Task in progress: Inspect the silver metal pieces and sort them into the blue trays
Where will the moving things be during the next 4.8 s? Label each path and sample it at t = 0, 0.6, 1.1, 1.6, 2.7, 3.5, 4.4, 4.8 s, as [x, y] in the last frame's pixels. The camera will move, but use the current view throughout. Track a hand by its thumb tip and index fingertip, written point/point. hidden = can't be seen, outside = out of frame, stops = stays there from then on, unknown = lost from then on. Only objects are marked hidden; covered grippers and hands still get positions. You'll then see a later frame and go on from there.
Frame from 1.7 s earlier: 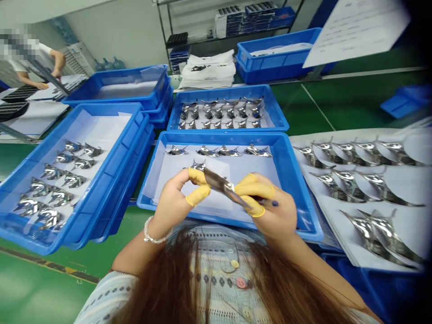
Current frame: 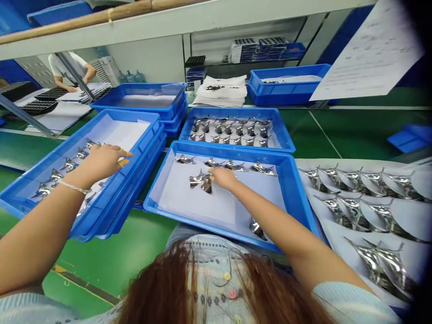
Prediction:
curved silver metal piece: [207, 184] [212, 190] [221, 191] [236, 193] [241, 198] [249, 214] [205, 205] [130, 140]
left hand: [127, 162]/[131, 158] [197, 186]/[196, 180] [193, 182]/[190, 172] [227, 195]/[229, 197] [222, 205]/[229, 218] [231, 234]/[229, 229] [184, 211]/[187, 206] [113, 148]/[115, 149]
right hand: [210, 180]/[211, 174] [216, 179]/[218, 181] unknown

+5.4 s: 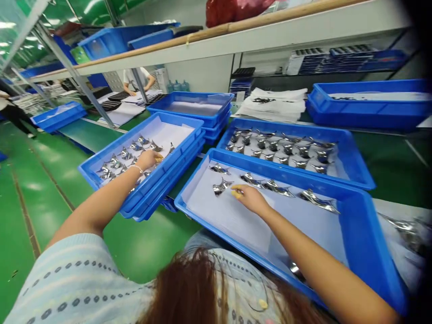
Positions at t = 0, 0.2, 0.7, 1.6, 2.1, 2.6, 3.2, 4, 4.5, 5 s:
curved silver metal piece: [167, 152] [171, 148] [175, 144] stops
curved silver metal piece: [221, 187] [221, 187] [240, 190] [298, 233] [291, 229] [293, 231] [286, 222] [212, 196] [182, 134] [192, 128]
thin blue pen-like tool: hidden hidden hidden [350, 256] [348, 255] [348, 259] [322, 245] [280, 226] [266, 219] [282, 216]
left hand: [168, 150]/[162, 156] [174, 153]/[168, 155] [233, 202]/[234, 197] [274, 247]/[265, 240] [270, 240]/[261, 233] [280, 227]/[266, 230] [263, 211]/[261, 211] [198, 187]/[202, 191] [178, 130]/[176, 134] [191, 126]/[186, 132]
right hand: [234, 191]/[230, 189] [225, 185]/[227, 181] [240, 176]/[239, 181] [305, 241]/[294, 237] [315, 242]/[293, 242] [310, 248]/[293, 255] [288, 236]/[286, 250] unknown

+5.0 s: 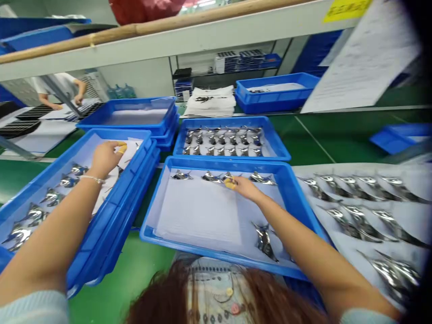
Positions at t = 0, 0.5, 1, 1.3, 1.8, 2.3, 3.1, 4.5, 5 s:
curved silver metal piece: [261, 178] [250, 174] [235, 179] [227, 212] [234, 232] [248, 246] [237, 235] [92, 150] [94, 153]
thin blue pen-like tool: [241, 215] [252, 207] [264, 199] [284, 246] [285, 251] [285, 252] [284, 254] hidden hidden
left hand: [133, 146]/[130, 152] [207, 201]/[205, 201] [239, 208]/[240, 209] [236, 229]/[228, 230] [240, 259]/[235, 256] [248, 297]/[242, 278] [241, 258]/[238, 245] [74, 144]/[76, 145] unknown
right hand: [227, 185]/[224, 184] [247, 173]/[251, 171] [246, 191]/[241, 189] [262, 238]/[249, 233] [262, 263]/[250, 256] [254, 274]/[247, 261] [266, 271]/[255, 263] unknown

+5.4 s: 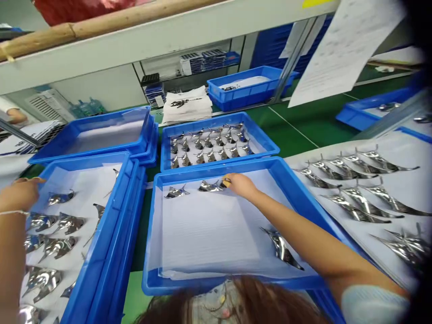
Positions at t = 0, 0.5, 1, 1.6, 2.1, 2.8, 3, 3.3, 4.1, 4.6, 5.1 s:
curved silver metal piece: [225, 184] [227, 183] [328, 308] [292, 303] [300, 280] [304, 301] [303, 300] [318, 315] [247, 290] [227, 290] [209, 311]
thin blue pen-like tool: hidden hidden [376, 301] [359, 303] [335, 277] [333, 286] [336, 289] [342, 296] outside outside [286, 313]
right hand: [224, 183]/[223, 181] [223, 179]/[223, 177] [322, 292]/[306, 281] [324, 315]/[292, 305] [326, 300]/[300, 289] [326, 310]/[295, 297] outside/[300, 308] outside/[309, 319] outside outside [250, 303]/[241, 309]

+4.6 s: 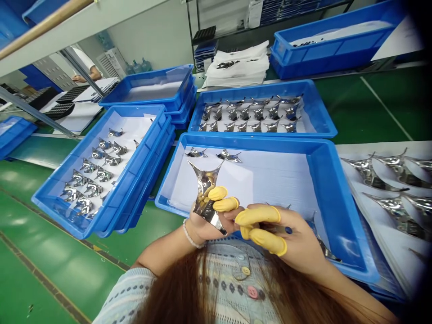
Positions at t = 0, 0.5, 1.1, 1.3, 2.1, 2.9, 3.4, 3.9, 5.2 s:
curved silver metal piece: [207, 192] [189, 191] [151, 193] [154, 176] [125, 132] [128, 137] stops
curved silver metal piece: [229, 157] [229, 157] [229, 157] [229, 157] [227, 155] [215, 155] [230, 185] [233, 188] [251, 212]
thin blue pen-like tool: [279, 229] [245, 221] [193, 218] [203, 205] hidden hidden [278, 202] [269, 200] [265, 202]
left hand: [213, 177]/[212, 203] [193, 182]/[195, 191] [161, 184]/[160, 187] [156, 166]/[157, 168] [134, 117]/[132, 125] [221, 166]/[222, 174] [219, 197]/[218, 208] [220, 202]/[220, 210] [235, 240]/[229, 239]
right hand: [249, 233]/[239, 226] [222, 210]/[214, 213] [194, 198]/[186, 204] [198, 189]/[186, 189] [235, 153]/[233, 150] [220, 175]/[216, 172] [256, 195]/[238, 199] [253, 201]/[246, 210] [243, 211]/[242, 212]

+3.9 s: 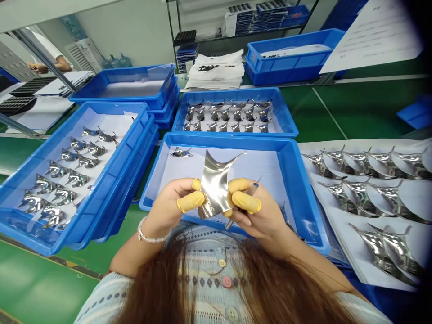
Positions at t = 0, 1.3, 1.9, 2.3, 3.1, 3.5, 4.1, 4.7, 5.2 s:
curved silver metal piece: [217, 184] [234, 204] [205, 205] [207, 214] [207, 217] [207, 214] [195, 199] [206, 207] [205, 202]
thin blue pen-like tool: [248, 193] [245, 195] [248, 204] [236, 205] [222, 217] [223, 216] [245, 183] [222, 205] [237, 191]
left hand: [206, 197]/[206, 206] [220, 232]/[215, 233] [205, 219]/[210, 204] [208, 218]/[213, 214] [214, 224]/[211, 219] [215, 220]/[212, 221] [207, 206]/[206, 201] [215, 218]/[212, 211] [210, 204]/[202, 207]
right hand: [235, 194]/[229, 204] [227, 205]/[225, 207] [222, 210]/[220, 214] [243, 210]/[213, 201] [227, 221]/[213, 210] [225, 214]/[214, 211] [242, 180]/[231, 180] [222, 207]/[209, 206] [238, 189]/[224, 188]

